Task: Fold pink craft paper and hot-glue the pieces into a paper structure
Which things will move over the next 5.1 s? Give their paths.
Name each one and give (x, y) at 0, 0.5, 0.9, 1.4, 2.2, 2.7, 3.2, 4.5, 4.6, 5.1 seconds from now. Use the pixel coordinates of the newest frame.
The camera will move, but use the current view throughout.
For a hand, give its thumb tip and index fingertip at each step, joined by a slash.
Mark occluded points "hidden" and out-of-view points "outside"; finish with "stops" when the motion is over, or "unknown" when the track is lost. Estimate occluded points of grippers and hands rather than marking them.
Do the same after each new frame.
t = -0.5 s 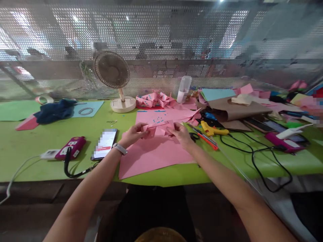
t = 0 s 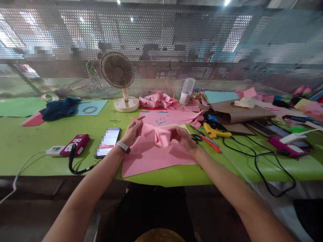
folded pink paper piece: (159, 135) (149, 160) (155, 129) (158, 130) (155, 133) stops
left hand: (144, 121)/(145, 117) (157, 134)/(160, 130) (128, 111)/(139, 114) (149, 129)/(148, 130) (146, 126)/(148, 124) (145, 125)/(147, 124) (148, 125)/(148, 125) (144, 124)/(145, 124) (144, 124)/(145, 124) (146, 125)/(147, 126)
right hand: (174, 130)/(168, 130) (153, 150)/(148, 149) (161, 129)/(159, 129) (166, 127)/(164, 125) (166, 125)/(164, 121) (176, 107)/(169, 111) (182, 132)/(179, 133) (201, 116)/(201, 118) (191, 113)/(190, 118) (165, 123)/(164, 120)

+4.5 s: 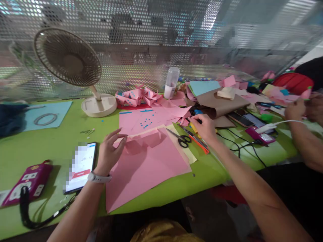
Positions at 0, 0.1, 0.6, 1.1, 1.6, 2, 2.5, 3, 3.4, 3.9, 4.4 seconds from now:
small blue dot: hidden hidden hidden hidden hidden (144, 147) (142, 148) (145, 149) (143, 149) (114, 132) (117, 137)
left hand: (126, 139)/(127, 137) (125, 138)/(127, 137) (128, 140)/(130, 140) (125, 139)/(128, 138) (135, 145)/(136, 146) (144, 151)/(147, 149) (145, 152)/(148, 152) (146, 154)/(149, 151) (145, 153)/(147, 153) (114, 137)/(116, 135) (119, 138)/(120, 138)
right hand: (190, 118)/(189, 120) (179, 118)/(178, 121) (151, 129)/(149, 122) (160, 112)/(152, 115) (151, 134)/(150, 134) (145, 148)/(144, 145) (145, 150)/(142, 147) (145, 149)/(142, 146) (145, 150)/(140, 148) (174, 132)/(168, 129) (205, 135)/(197, 126)

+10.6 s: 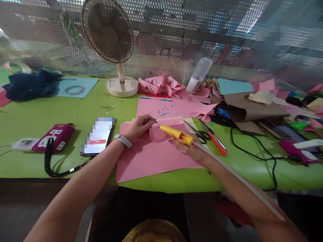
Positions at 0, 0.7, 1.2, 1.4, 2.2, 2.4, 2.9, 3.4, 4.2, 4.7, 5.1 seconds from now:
yellow hot glue gun: (177, 134) (229, 130) (227, 128) (228, 129) (231, 131) stops
small blue dot: (155, 121) (155, 119) (153, 118) (152, 113) (156, 120) (156, 121) (157, 122) stops
left hand: (155, 123)/(156, 124) (157, 122)/(154, 122) (156, 120)/(153, 120) (154, 116)/(152, 116) (156, 123)/(156, 125) (156, 123)/(156, 125) (157, 125)/(157, 127) (156, 125)/(157, 126) (158, 126)/(158, 128) stops
right hand: (170, 142)/(171, 139) (227, 138)/(227, 126) (236, 136)/(230, 125) (219, 125)/(214, 124) (158, 123)/(154, 123) (158, 123)/(154, 123) (160, 125)/(157, 126) (162, 123)/(160, 124) (161, 121)/(161, 123) (160, 122)/(161, 124) (158, 124)/(160, 125)

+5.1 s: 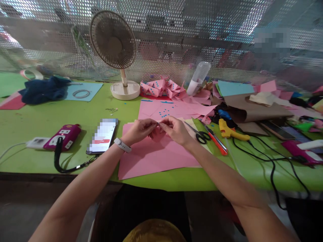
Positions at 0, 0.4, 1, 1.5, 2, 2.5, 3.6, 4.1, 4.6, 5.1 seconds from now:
folded pink paper piece: (159, 134) (159, 134) (159, 134) (160, 134) (159, 124) stops
small blue dot: (158, 123) (159, 123) (161, 121) (160, 124) (168, 115) (166, 116) (160, 122) stops
left hand: (159, 126)/(158, 128) (158, 127)/(158, 128) (153, 123)/(153, 123) (152, 135)/(154, 128) (148, 112)/(152, 130) (153, 119)/(151, 115) (156, 123)/(152, 113) stops
right hand: (159, 124)/(160, 125) (159, 124)/(160, 125) (162, 121)/(163, 123) (162, 125)/(163, 127) (169, 115)/(169, 117) (167, 117)/(167, 119) (162, 122)/(162, 124) stops

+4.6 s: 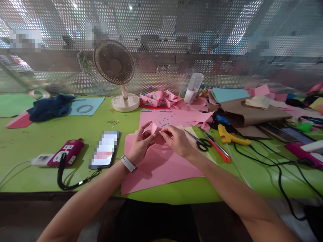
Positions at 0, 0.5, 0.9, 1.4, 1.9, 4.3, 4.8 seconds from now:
folded pink paper piece: (158, 134) (158, 135) (157, 134) (157, 134) (156, 137) (156, 124) (159, 126)
yellow hot glue gun: (230, 137) (230, 137) (230, 137) (230, 137) (230, 137) (178, 133) (174, 137)
small blue dot: (159, 132) (159, 132) (158, 132) (156, 132) (153, 131) (152, 120) (155, 123)
left hand: (158, 135)/(153, 123) (158, 134)/(152, 122) (158, 134)/(151, 122) (156, 133)/(148, 122) (155, 132)/(145, 122) (151, 128)/(150, 129) (155, 131)/(155, 131)
right hand: (162, 133)/(161, 135) (161, 133)/(161, 135) (161, 134)/(161, 136) (165, 129)/(165, 125) (160, 133)/(159, 135) (170, 140)/(168, 139) (168, 145)/(163, 144)

